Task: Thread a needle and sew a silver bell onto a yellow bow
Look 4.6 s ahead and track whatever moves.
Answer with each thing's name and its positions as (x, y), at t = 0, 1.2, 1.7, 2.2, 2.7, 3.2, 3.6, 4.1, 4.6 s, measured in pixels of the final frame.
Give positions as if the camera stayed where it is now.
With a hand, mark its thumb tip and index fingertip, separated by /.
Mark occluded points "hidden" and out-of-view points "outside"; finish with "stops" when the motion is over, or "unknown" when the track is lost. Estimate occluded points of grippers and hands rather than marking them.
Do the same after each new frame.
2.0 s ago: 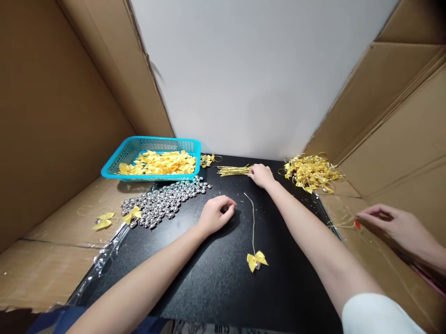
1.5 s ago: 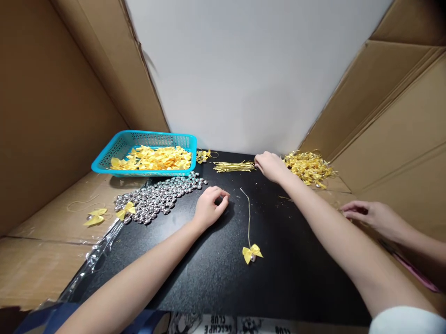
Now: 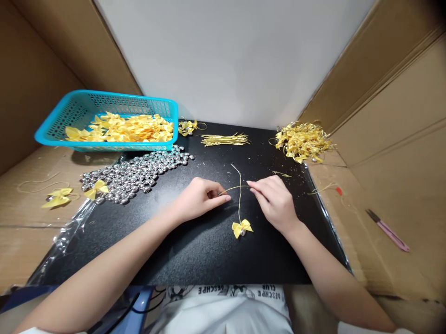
gold cord piece: (236, 187) (236, 190) (242, 190) (238, 201) (241, 205) (240, 206) (243, 209) (245, 209) (240, 219)
left hand: (230, 197)/(225, 201) (232, 191)/(231, 193) (236, 194)/(233, 195) (241, 197)/(234, 199) (242, 203)/(237, 202) (240, 203)/(235, 202) (238, 206)/(239, 206) (244, 204)/(241, 204) (240, 210)/(241, 210)
right hand: (254, 189)/(245, 187) (243, 199)/(246, 198) (246, 195)/(251, 193) (245, 197)/(250, 197) (244, 201)/(250, 200) (244, 201)/(249, 201) (246, 203)/(243, 203) (246, 200)/(245, 205) (246, 213)/(247, 209)

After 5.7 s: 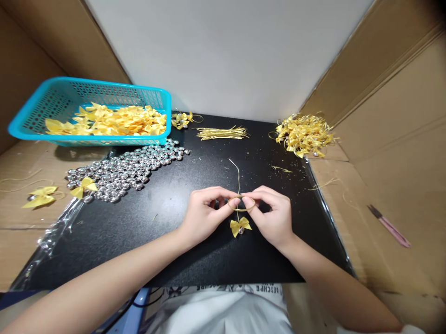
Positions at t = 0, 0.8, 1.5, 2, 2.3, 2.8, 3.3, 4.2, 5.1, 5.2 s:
gold cord piece: (241, 204) (243, 207) (241, 231) (246, 198) (243, 206) (242, 211) (240, 209) (240, 208) (236, 206) (236, 206)
yellow bow with silver bell: (240, 226) (240, 226) (241, 225) (241, 190) (237, 195) (238, 199) (238, 199) (239, 197) (241, 205) (240, 207)
left hand: (240, 201)/(241, 201) (239, 202)/(238, 203) (240, 227)/(235, 222) (244, 198)/(240, 196) (241, 205)/(238, 196) (241, 207)/(239, 201) (238, 204)/(240, 202) (239, 207)/(239, 202) (239, 209)/(225, 205) (239, 209)/(225, 206)
right hand: (247, 197)/(240, 201) (246, 198)/(243, 204) (246, 227)/(244, 232) (247, 193)/(245, 198) (245, 198)/(242, 203) (245, 200)/(241, 205) (244, 200)/(241, 206) (244, 199)/(241, 206) (241, 207)/(238, 196) (241, 206)/(239, 205)

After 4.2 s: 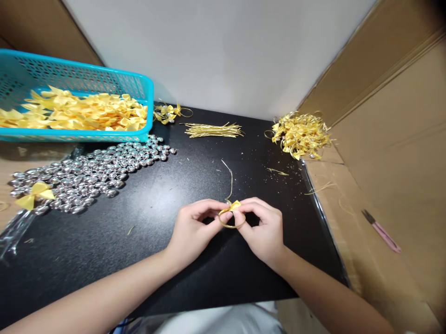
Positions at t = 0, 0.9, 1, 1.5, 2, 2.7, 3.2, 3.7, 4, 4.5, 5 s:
gold cord piece: (232, 219) (228, 216) (227, 216) (218, 209) (217, 195) (217, 207) (220, 238) (221, 253) (219, 239) (217, 224) (208, 214)
yellow bow with silver bell: (231, 207) (232, 217) (232, 219) (225, 215) (223, 208) (228, 220) (234, 253) (234, 268) (232, 252) (235, 233) (229, 224)
needle with yellow thread: (226, 166) (225, 168) (225, 168) (235, 227) (267, 269) (275, 240) (286, 219) (281, 212) (283, 206) (266, 190) (247, 173)
left hand: (231, 217)/(232, 211) (231, 220)/(216, 215) (232, 220)/(216, 216) (226, 213)/(209, 205) (226, 206)/(206, 199) (225, 218)/(228, 199) (232, 256)/(237, 249) (233, 278)/(235, 265) (238, 254)/(234, 251) (237, 236)/(234, 229) (230, 228)/(226, 220)
right hand: (237, 209)/(233, 217) (233, 217)/(230, 204) (233, 216)/(231, 214) (233, 229)/(231, 238) (283, 292)/(271, 299) (283, 234)/(277, 238) (289, 211)/(286, 213) (283, 205)/(279, 206) (289, 200)/(286, 202) (266, 194)/(267, 198) (249, 181)/(250, 187)

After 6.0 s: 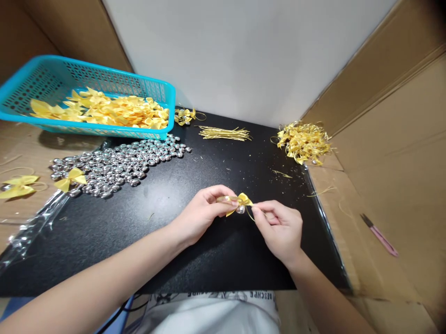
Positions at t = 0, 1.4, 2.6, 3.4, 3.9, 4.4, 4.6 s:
gold cord piece: (226, 199) (235, 214) (227, 202) (227, 202) (226, 204) stops
left hand: (242, 206)/(235, 205) (244, 208)/(239, 216) (244, 210)/(234, 209) (244, 209)/(237, 209) (246, 210)/(235, 203) (246, 212)/(234, 205) (245, 213)/(232, 205)

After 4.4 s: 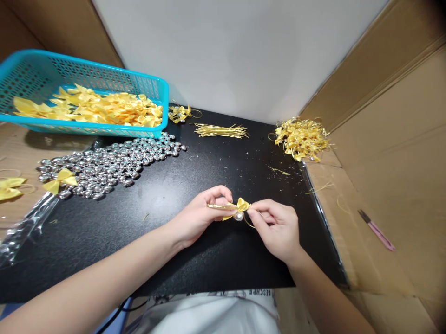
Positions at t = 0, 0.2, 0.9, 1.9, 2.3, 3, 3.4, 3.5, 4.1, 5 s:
gold cord piece: (221, 206) (221, 205) (222, 208) (223, 207) (231, 200) (220, 197) (220, 194) (220, 194) (222, 193) (227, 195)
yellow bow with silver bell: (240, 208) (240, 208) (240, 211) (235, 202) (235, 203) (228, 194) (228, 192) (229, 192) (230, 193) (238, 197)
needle with yellow thread: (247, 210) (247, 209) (245, 212) (240, 213) (237, 209) (257, 218) (343, 203) (349, 200) (359, 213) (238, 210)
left hand: (242, 211)/(230, 204) (241, 212)/(228, 204) (241, 215)/(229, 208) (237, 205)/(223, 202) (233, 204)/(226, 206) (230, 195)/(217, 195) (231, 194)/(215, 193) (231, 195)/(216, 193) (233, 197)/(219, 193) (240, 201)/(233, 199)
right hand: (250, 209)/(247, 216) (251, 208)/(248, 215) (249, 210)/(245, 219) (248, 211)/(245, 211) (242, 206)/(240, 200) (266, 222)/(267, 227) (330, 207)/(325, 210) (337, 204)/(329, 208) (333, 214)/(333, 218) (237, 214)/(232, 215)

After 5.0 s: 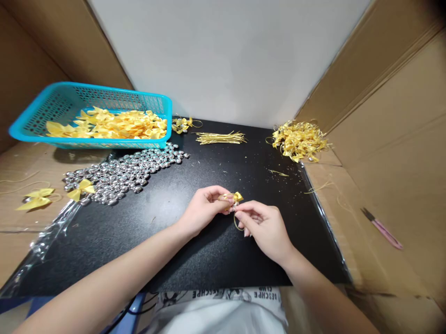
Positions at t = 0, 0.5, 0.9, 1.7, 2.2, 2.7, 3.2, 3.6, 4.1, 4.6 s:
gold cord piece: (226, 197) (230, 194) (231, 193) (229, 194) (230, 194) (230, 197) (235, 191) stops
right hand: (235, 213)/(231, 215) (245, 211)/(236, 209) (244, 212)/(239, 210) (246, 210)/(241, 210) (246, 211)/(241, 211) (243, 211)/(239, 211) (240, 207)/(241, 213) stops

